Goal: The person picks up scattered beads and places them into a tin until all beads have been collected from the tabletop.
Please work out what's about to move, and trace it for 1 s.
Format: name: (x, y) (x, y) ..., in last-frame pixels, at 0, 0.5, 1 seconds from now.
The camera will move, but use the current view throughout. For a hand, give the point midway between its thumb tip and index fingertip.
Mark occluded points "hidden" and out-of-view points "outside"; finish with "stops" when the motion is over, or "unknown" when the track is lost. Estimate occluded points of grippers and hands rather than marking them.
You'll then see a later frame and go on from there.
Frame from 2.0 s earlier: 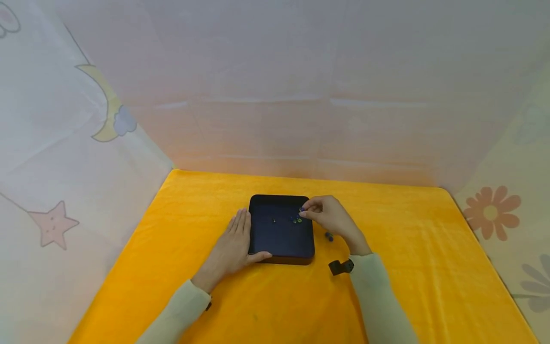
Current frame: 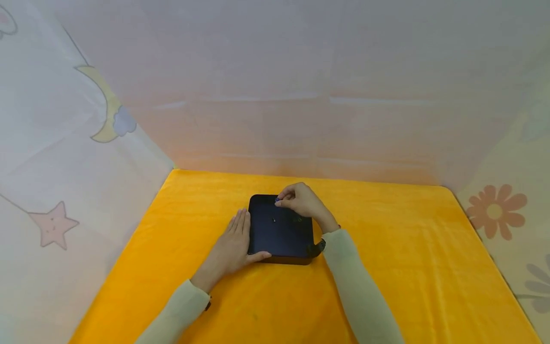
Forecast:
right hand: (282, 203) (285, 198) (293, 198)

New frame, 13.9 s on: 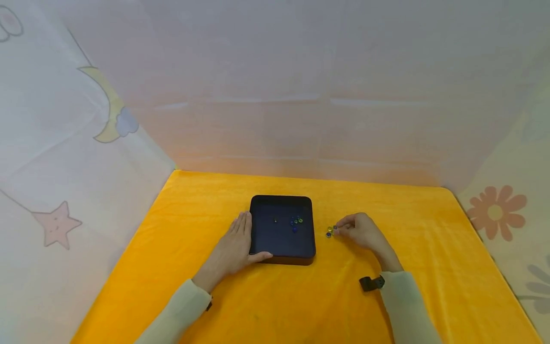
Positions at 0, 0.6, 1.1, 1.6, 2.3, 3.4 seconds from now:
dark green glass bead: (335, 227) (320, 217) (306, 212) (297, 207) (284, 203) (276, 203)
right hand: (342, 231) (325, 220) (312, 216) (302, 211) (289, 207) (280, 206)

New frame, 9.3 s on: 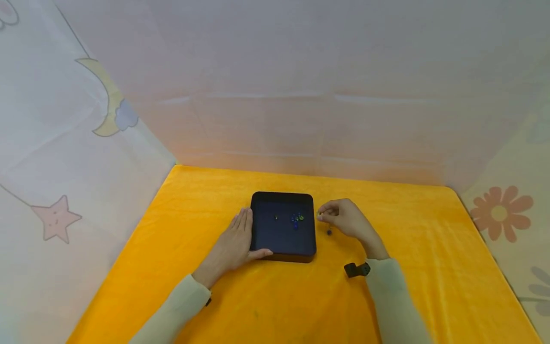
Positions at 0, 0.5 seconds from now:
yellow-green glass bead: (320, 213) (303, 208)
right hand: (324, 217) (308, 213)

